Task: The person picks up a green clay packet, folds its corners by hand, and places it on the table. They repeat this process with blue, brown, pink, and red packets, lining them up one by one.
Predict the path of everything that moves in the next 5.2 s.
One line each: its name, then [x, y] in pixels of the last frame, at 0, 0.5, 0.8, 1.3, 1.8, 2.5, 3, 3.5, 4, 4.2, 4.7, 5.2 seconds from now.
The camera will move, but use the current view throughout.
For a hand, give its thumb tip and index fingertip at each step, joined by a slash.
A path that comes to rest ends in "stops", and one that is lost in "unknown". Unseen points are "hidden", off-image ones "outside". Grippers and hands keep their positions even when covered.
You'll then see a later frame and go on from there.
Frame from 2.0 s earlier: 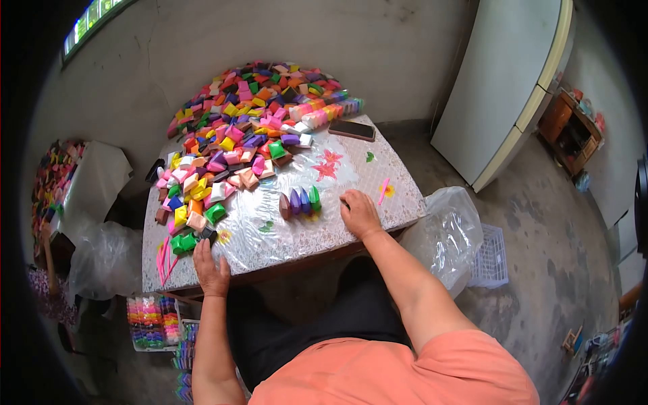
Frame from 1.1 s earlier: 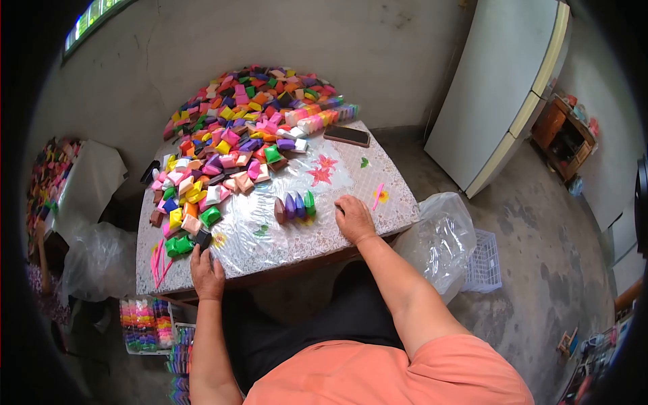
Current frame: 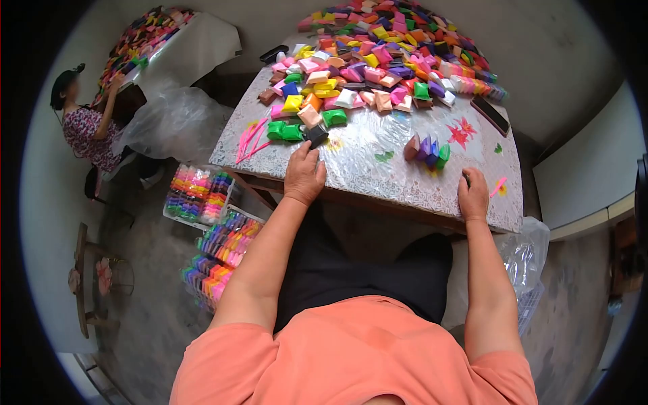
black clay packet: [316, 135] [329, 148] [340, 183] [387, 244] [392, 254] [391, 270] [391, 262] [391, 265] [391, 260] [393, 262] [363, 230] [376, 150]
left hand: [321, 165]/[316, 149] [328, 158]/[322, 138] [341, 195]/[331, 170] [391, 262]/[394, 238] [397, 276]/[400, 251] [389, 284]/[403, 258] [388, 282]/[396, 259] [392, 274]/[398, 247] [379, 250]/[383, 258] [380, 253]/[381, 260] [360, 217]/[361, 219] [372, 138]/[378, 132]
right hand: [464, 179]/[466, 171] [464, 179]/[466, 172] [459, 187]/[462, 179] [393, 262]/[398, 242] [391, 274]/[395, 272] [398, 268]/[395, 259] [405, 260]/[399, 248] [405, 258]/[402, 257] [398, 259]/[397, 258] [398, 254]/[398, 254] [446, 220]/[446, 224] [460, 184]/[464, 174]

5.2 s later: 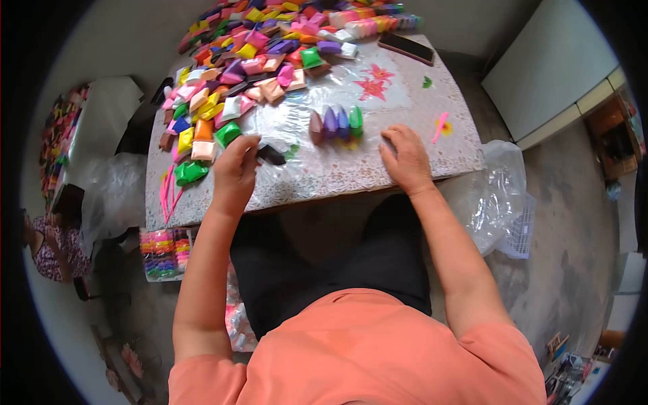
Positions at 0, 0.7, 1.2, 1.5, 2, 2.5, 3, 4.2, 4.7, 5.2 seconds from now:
black clay packet: [271, 155] [304, 135] stops
pink plastic clay tool: [440, 127] [440, 127] [440, 127] [440, 127] [439, 118] [433, 110] stops
left hand: [256, 149]/[258, 141] [291, 135]/[297, 131] [274, 139]/[280, 126] [274, 177]/[273, 164] [276, 177]/[274, 166] [277, 177]/[275, 167] [275, 190]/[271, 177] [293, 250]/[289, 243] [194, 182]/[177, 169] [195, 183]/[180, 172]
right hand: [385, 147]/[387, 134] [384, 147]/[386, 133] [386, 147]/[389, 130] [383, 164]/[386, 140] [431, 147]/[436, 129] [418, 182]/[412, 174] [371, 174]/[364, 173] [401, 155]/[396, 145] stops

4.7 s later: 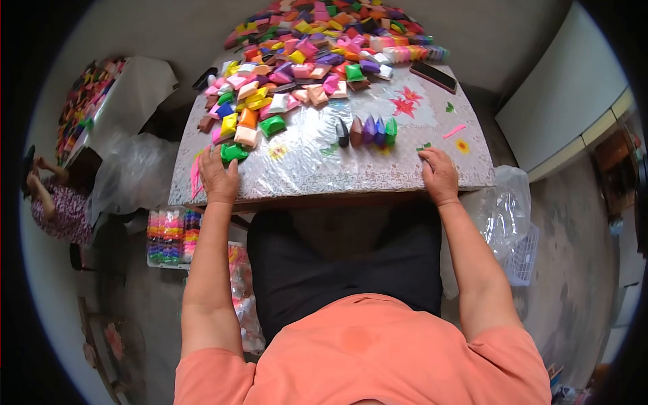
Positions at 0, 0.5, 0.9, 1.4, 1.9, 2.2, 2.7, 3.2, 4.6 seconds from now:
left hand: [232, 162]/[218, 146] [232, 164]/[221, 151] [233, 167]/[221, 157] [243, 164]/[238, 143] [279, 147]/[277, 132] [328, 148]/[322, 120] [343, 143]/[345, 128] [327, 138]/[328, 120] [326, 89]/[319, 82]
right hand: [427, 163]/[423, 155] [425, 161]/[421, 152] [423, 151]/[422, 148] [424, 149]/[423, 140] stops

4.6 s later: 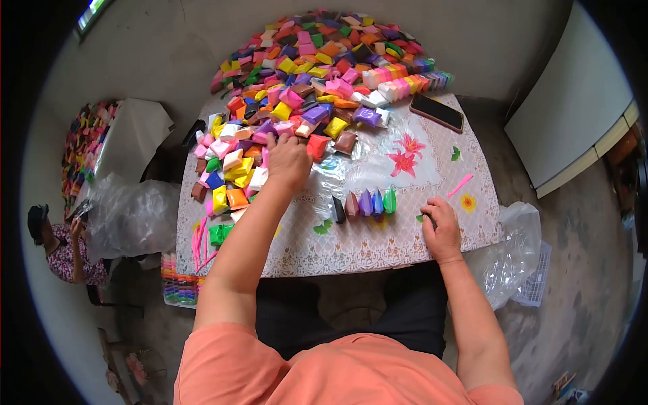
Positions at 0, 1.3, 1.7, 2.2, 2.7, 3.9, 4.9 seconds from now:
red clay packet: [317, 148] [304, 328] [335, 354] [345, 358] [340, 351] [351, 354] [350, 347]
left hand: [314, 155]/[306, 146] [295, 320]/[304, 303] [329, 346]/[336, 331] [335, 349]/[342, 342] [325, 341]/[335, 344] [337, 348]/[339, 347] [341, 344]/[344, 346]
right hand: [428, 219]/[426, 210] [410, 279]/[407, 269] [347, 353]/[347, 345] [354, 345]/[355, 345] [358, 343]/[349, 336] [359, 355]/[356, 353] [352, 360]/[349, 357]

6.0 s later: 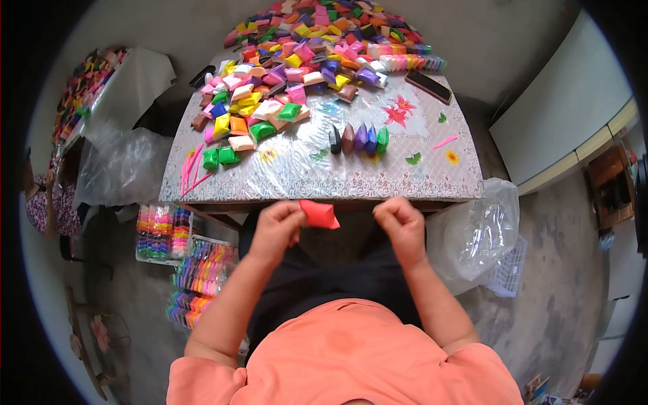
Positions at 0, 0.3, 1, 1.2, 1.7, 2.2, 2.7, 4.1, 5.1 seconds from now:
red clay packet: [319, 214] [313, 151] [327, 144] stops
bright pink clay packet: [210, 134] [210, 134] [210, 134] [210, 134] [210, 134] [210, 134] [210, 134] [210, 132] [255, 220]
left hand: [304, 213]/[304, 218] [300, 142]/[305, 140] [317, 137]/[327, 136] [314, 134]/[330, 123] [327, 150]/[325, 128] [327, 151]/[326, 133] [322, 157]/[315, 135] [216, 132]/[212, 125] [269, 231]/[261, 218]
right hand: [377, 213]/[378, 216] [408, 162]/[410, 162] [405, 163]/[407, 163] [404, 164]/[406, 163] [404, 164]/[406, 163] [405, 163]/[406, 164] [404, 164]/[406, 165] [410, 166]/[405, 163] [377, 191]/[375, 187]

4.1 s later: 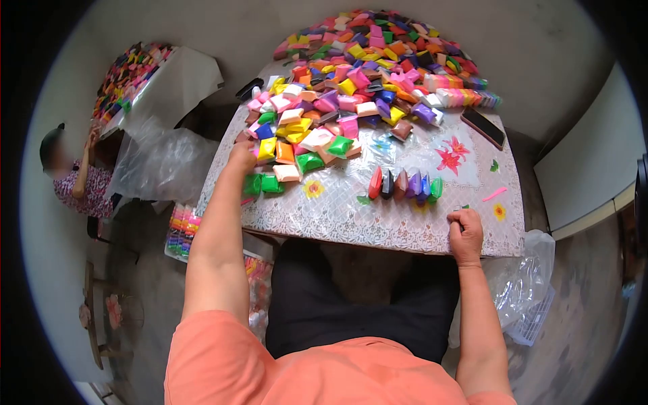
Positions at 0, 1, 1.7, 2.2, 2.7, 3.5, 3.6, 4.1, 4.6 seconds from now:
bright pink clay packet: [254, 152] [293, 269] [353, 309] [345, 322] [346, 325] [352, 318] [353, 323] [356, 309] [360, 315]
left hand: [261, 153]/[257, 145] [307, 284]/[300, 267] [333, 306]/[354, 295] [331, 312]/[350, 312] [328, 306]/[353, 307] [336, 307]/[347, 314] [339, 307]/[349, 314] [341, 305]/[351, 309] [354, 313]/[360, 313]
right hand: [457, 221]/[453, 219] [421, 250]/[420, 245] [361, 332]/[366, 315] [362, 335]/[362, 325] [359, 337]/[360, 330] [366, 333]/[367, 322] [363, 333]/[362, 324] [372, 334]/[374, 317] [361, 334]/[361, 328]

